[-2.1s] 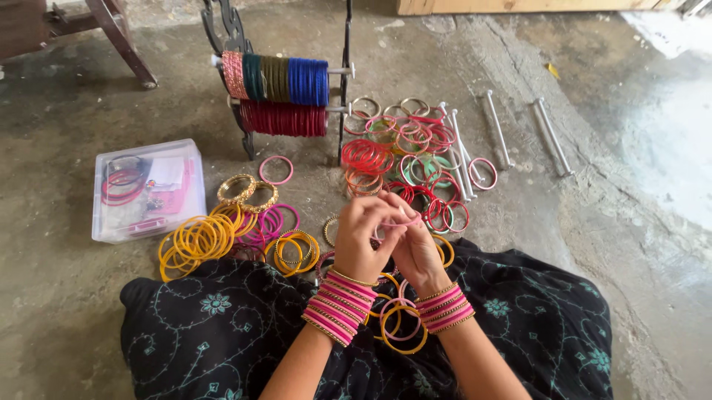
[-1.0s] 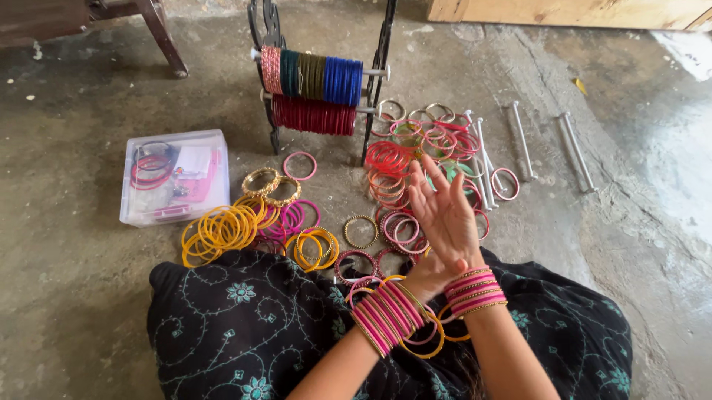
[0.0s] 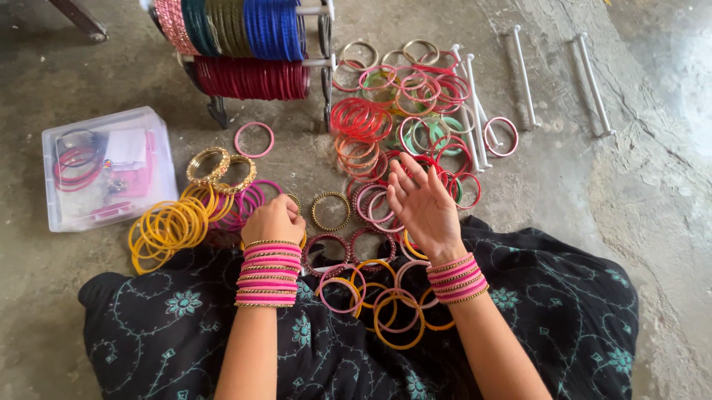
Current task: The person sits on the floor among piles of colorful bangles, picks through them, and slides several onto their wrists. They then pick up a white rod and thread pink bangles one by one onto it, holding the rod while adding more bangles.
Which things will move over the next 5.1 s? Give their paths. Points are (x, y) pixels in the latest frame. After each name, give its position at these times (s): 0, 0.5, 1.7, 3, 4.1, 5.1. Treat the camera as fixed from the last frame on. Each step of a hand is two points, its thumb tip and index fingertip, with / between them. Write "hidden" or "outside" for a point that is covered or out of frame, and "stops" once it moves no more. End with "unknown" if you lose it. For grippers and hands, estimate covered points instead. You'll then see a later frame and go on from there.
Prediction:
gold beaded bangle: (288, 208) (291, 216) (291, 216) (291, 216) (291, 216) (329, 205)
magenta bangle: hidden hidden (248, 202) (380, 229) hidden hidden
left hand: (300, 219)/(296, 213) (354, 250)/(349, 241) (267, 219)/(258, 213) (355, 228)/(388, 200) (269, 214)/(251, 201) (323, 212)/(316, 189)
right hand: (435, 168)/(402, 155) (443, 168)/(412, 153) (429, 185)/(401, 175) (369, 203)/(341, 162) (375, 168)/(350, 163) (345, 184)/(330, 168)

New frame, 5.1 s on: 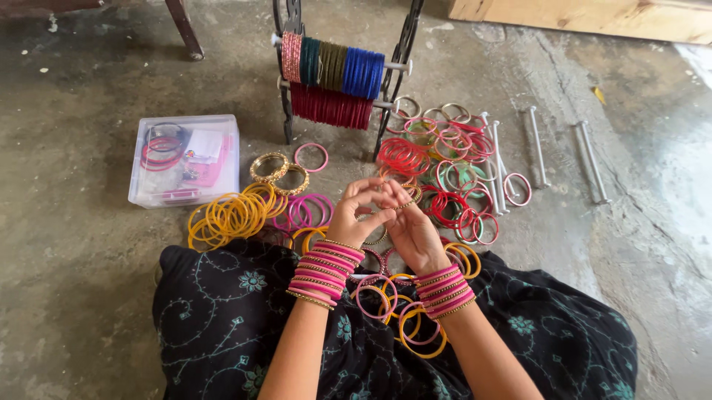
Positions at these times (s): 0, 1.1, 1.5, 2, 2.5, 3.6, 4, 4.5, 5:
gold beaded bangle: (398, 207) (443, 242) (453, 258) hidden hidden hidden hidden hidden hidden
left hand: (390, 213)/(384, 194) (419, 223)/(455, 221) (439, 238)/(455, 225) (396, 206)/(394, 204) (368, 212)/(364, 213) (449, 276)/(444, 267) (451, 260)/(444, 252) (445, 272)/(440, 260) (442, 276)/(444, 253)
right hand: (405, 195)/(392, 181) (441, 180)/(400, 157) (463, 165)/(419, 150) (474, 173)/(444, 162) (511, 175)/(485, 165) (511, 180)/(486, 167) (505, 191)/(479, 177) (505, 192)/(480, 181) (502, 197)/(475, 185)

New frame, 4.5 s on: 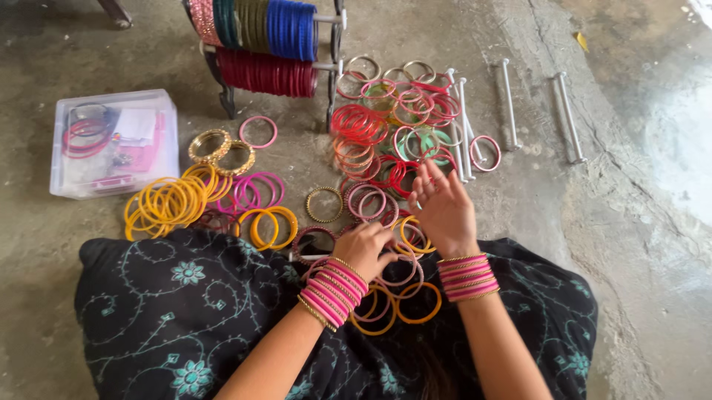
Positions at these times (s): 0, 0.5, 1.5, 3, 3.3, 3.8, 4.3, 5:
magenta bangle: hidden hidden hidden hidden hidden (253, 187) (278, 179) (353, 205)
left hand: (394, 257)/(388, 245) (392, 261)/(394, 237) (367, 218)/(362, 215) (387, 225)/(402, 205) (383, 229)/(387, 198) (251, 177)/(251, 171) (275, 181)/(268, 179) (337, 202)/(363, 188)
right hand: (453, 171)/(428, 159) (450, 176)/(424, 164) (428, 187)/(415, 182) (384, 177)/(351, 155) (418, 164)/(380, 143) (427, 170)/(394, 154) (376, 188)/(351, 182) (352, 201)/(341, 172)

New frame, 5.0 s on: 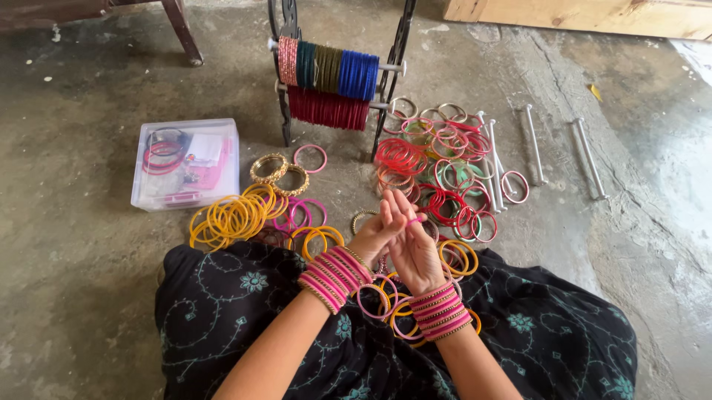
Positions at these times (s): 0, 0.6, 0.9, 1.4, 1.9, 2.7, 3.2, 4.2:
light pink bangle: (309, 158) (309, 158) (309, 158) (309, 158) (320, 165) (427, 218) (444, 233) hidden
gold beaded bangle: (365, 224) (365, 224) (365, 224) (365, 224) (365, 224) (365, 224) (365, 224) (377, 217)
magenta bangle: (411, 222) (424, 232) (429, 268) hidden hidden hidden hidden hidden
left hand: (401, 218)/(415, 208) (414, 230)/(423, 209) (438, 249)/(446, 241) (339, 179)/(326, 168) (326, 171)/(324, 168) (426, 205)/(444, 199) (439, 223)/(458, 226) (385, 233)/(384, 214)
right hand: (411, 218)/(397, 193) (425, 201)/(400, 179) (439, 186)/(402, 169) (431, 179)/(401, 167) (427, 186)/(403, 177) (433, 207)/(418, 178) (459, 195)/(421, 172) (447, 191)/(426, 182)

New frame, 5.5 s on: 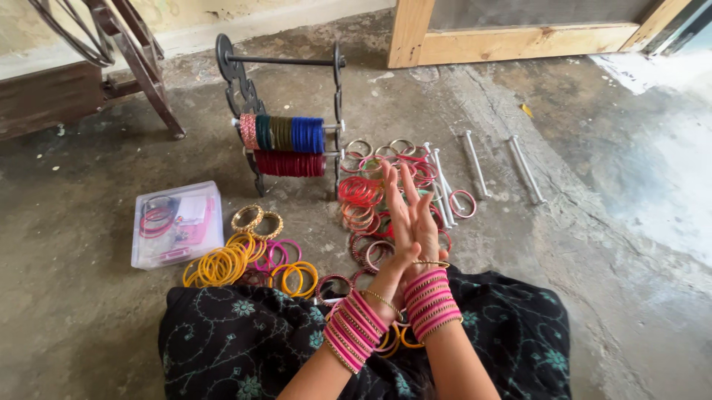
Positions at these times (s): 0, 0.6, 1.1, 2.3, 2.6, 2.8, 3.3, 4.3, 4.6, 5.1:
pink and gold bangle stack: hidden hidden hidden (379, 296) (381, 392) outside outside outside outside (438, 395)
left hand: (411, 248)/(435, 242) (348, 128)/(349, 126) (380, 114)/(377, 113) (407, 234)/(407, 230) (448, 328)/(446, 322) (456, 362)/(452, 354) (464, 378)/(457, 368) outside outside outside
right hand: (443, 195)/(404, 167) (467, 134)/(469, 141) (449, 123)/(443, 138) (393, 335)/(382, 257) outside/(348, 361) outside/(342, 395) outside outside/(397, 398) outside/(408, 390) outside/(394, 393)

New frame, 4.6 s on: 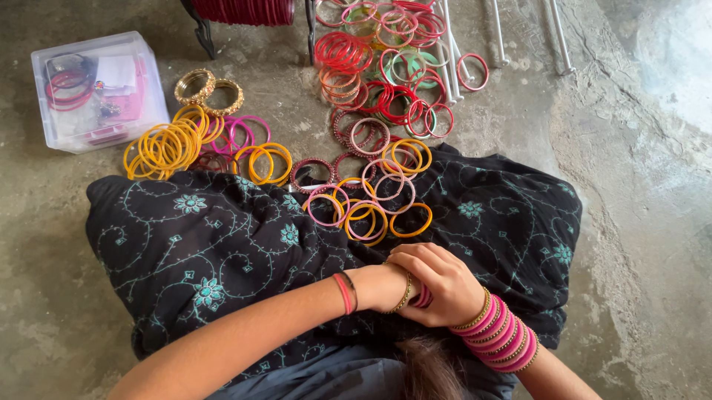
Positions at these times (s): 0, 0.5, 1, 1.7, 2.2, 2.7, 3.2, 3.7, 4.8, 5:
pink and gold bangle stack: (419, 289) (425, 257) (424, 251) (374, 223) (370, 217) stops
pink and gold bangle stack: hidden hidden hidden hidden hidden (447, 289) (419, 286) (368, 255) (336, 232) (336, 232)
left hand: (404, 302)/(414, 297) (410, 295)/(428, 279) (410, 299)/(425, 288) (374, 250)/(381, 245) (430, 279)/(431, 224) (442, 322)/(469, 256) (418, 323)/(440, 255) (379, 286)/(379, 231) (432, 298)/(431, 242) (449, 291)/(440, 236)
right hand: (397, 305)/(393, 255) (382, 339)/(377, 256) (391, 316)/(377, 255) (385, 299)/(385, 249) (407, 258)/(402, 231) (418, 247)/(384, 213) (388, 288)/(364, 259) (403, 284)/(384, 270) (373, 247)/(360, 240) (428, 224)/(411, 227)

